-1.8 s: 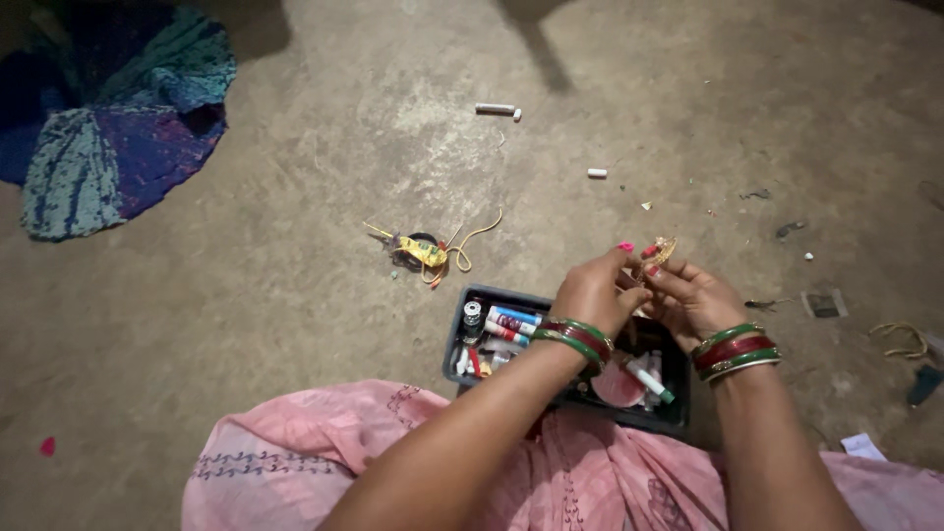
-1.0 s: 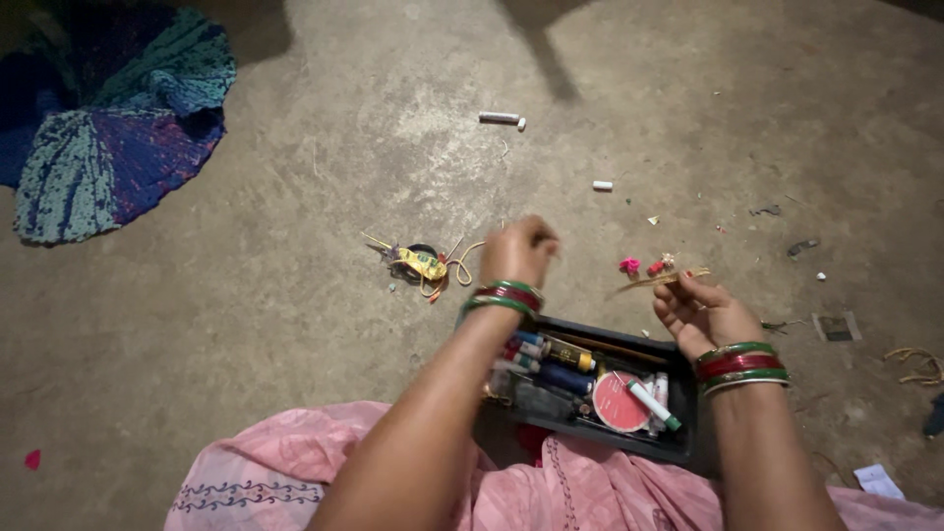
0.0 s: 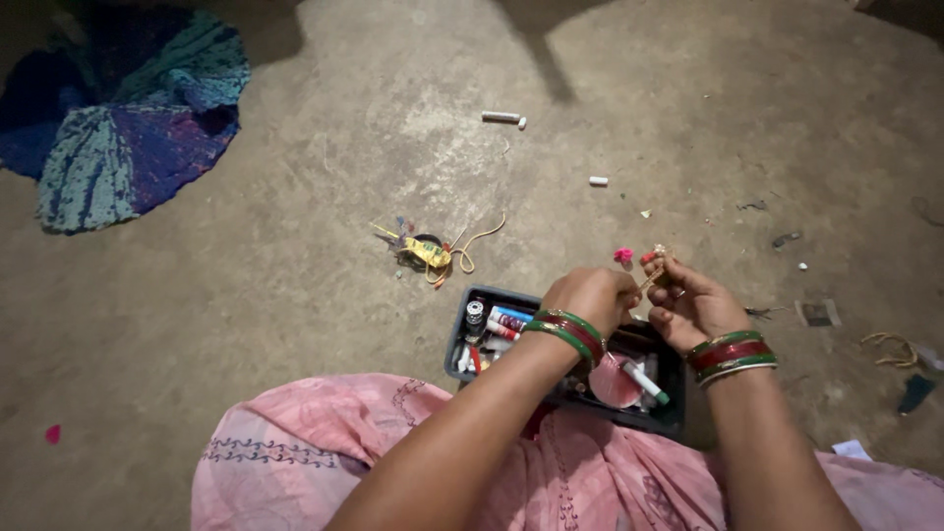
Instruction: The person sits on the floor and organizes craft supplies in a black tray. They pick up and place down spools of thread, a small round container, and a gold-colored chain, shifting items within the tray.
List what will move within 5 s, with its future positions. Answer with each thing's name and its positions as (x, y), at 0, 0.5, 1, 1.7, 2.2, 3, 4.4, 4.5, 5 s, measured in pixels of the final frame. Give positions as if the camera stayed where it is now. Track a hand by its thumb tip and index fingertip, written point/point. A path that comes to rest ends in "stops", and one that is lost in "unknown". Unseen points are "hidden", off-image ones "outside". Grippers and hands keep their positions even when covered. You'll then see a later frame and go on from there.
black plastic tray of craft supplies: (568, 361) (568, 361) (568, 361) (568, 361) (568, 361) (568, 361) (568, 361) (568, 361) (601, 359)
gold-colored chain: (651, 280) (645, 282) (653, 282) (635, 290) (649, 277) (626, 283) (634, 290) (647, 293) (703, 316)
left hand: (629, 308)/(632, 297) (625, 293)/(630, 296) (636, 304)/(638, 294) (627, 302)/(628, 300) (625, 308)/(620, 306) (610, 253)/(609, 261) (602, 243)/(589, 247) (570, 219)/(563, 218) (512, 282)/(493, 263)
right hand: (674, 259)/(658, 263) (798, 277)/(803, 278) (668, 273)/(646, 272) (766, 271)/(815, 271) (666, 276)/(651, 277) (638, 284)/(628, 287) (657, 275)/(647, 277) (676, 278)/(664, 276) (747, 298)/(734, 299)

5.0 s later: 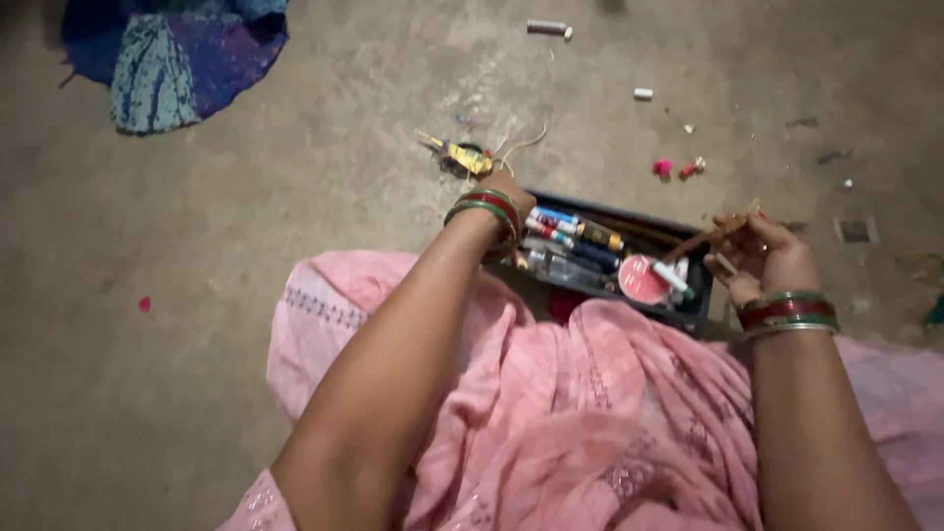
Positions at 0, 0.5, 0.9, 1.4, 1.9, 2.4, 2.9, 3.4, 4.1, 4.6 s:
black plastic tray of craft supplies: (605, 257) (610, 250) (623, 226) (627, 221) (645, 192) (640, 193) (641, 185) (662, 168) (657, 167) (669, 158)
gold-colored chain: (712, 233) (713, 237) (737, 228) (734, 228) (766, 220) (760, 219) (766, 215) (792, 210) (786, 214) (843, 233)
left hand: (527, 202)/(510, 187) (526, 183)/(517, 208) (525, 175)/(512, 186) (531, 166)/(521, 182) (508, 137)/(521, 144) (507, 136)/(517, 154) (502, 141)/(508, 143) (492, 116)/(519, 129) (470, 113)/(509, 128) (444, 113)/(505, 106)
right hand: (757, 213)/(744, 214) (745, 225)/(731, 225) (762, 224)/(758, 220) (754, 223)/(749, 220) (795, 214)/(793, 209) (788, 212)/(784, 206) (790, 212)/(788, 202) (826, 206)/(816, 198) (829, 210)/(818, 201) (899, 218)/(881, 220)

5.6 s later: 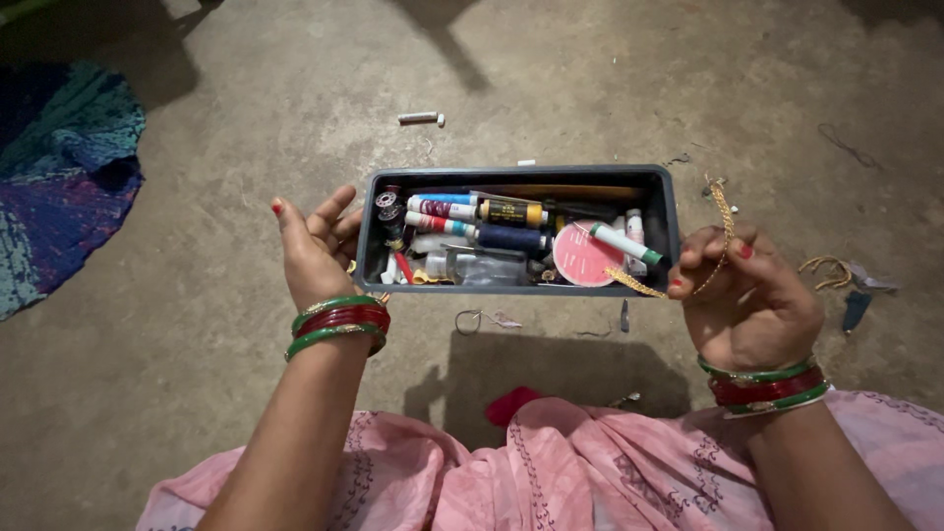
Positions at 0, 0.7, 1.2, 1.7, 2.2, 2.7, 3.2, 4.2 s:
black plastic tray of craft supplies: (519, 232) (534, 231) (540, 242) (539, 263) (534, 275) stops
gold-colored chain: (711, 276) (741, 281) (726, 270) (674, 274) (642, 270) (625, 263) (581, 246) (584, 246)
left hand: (274, 205)/(354, 189) (284, 204)/(363, 184) (324, 198)/(389, 201) (379, 208)/(420, 232) (405, 219)/(419, 261) (406, 224)/(423, 261) (547, 259)/(543, 241) (527, 269)/(528, 266)
right hand: (750, 250)/(726, 255) (791, 246)/(770, 259) (765, 246)/(752, 242) (697, 245)/(687, 241) (653, 258)/(635, 260) (634, 253)/(621, 261) (589, 257)/(580, 253) (617, 237)/(621, 235)

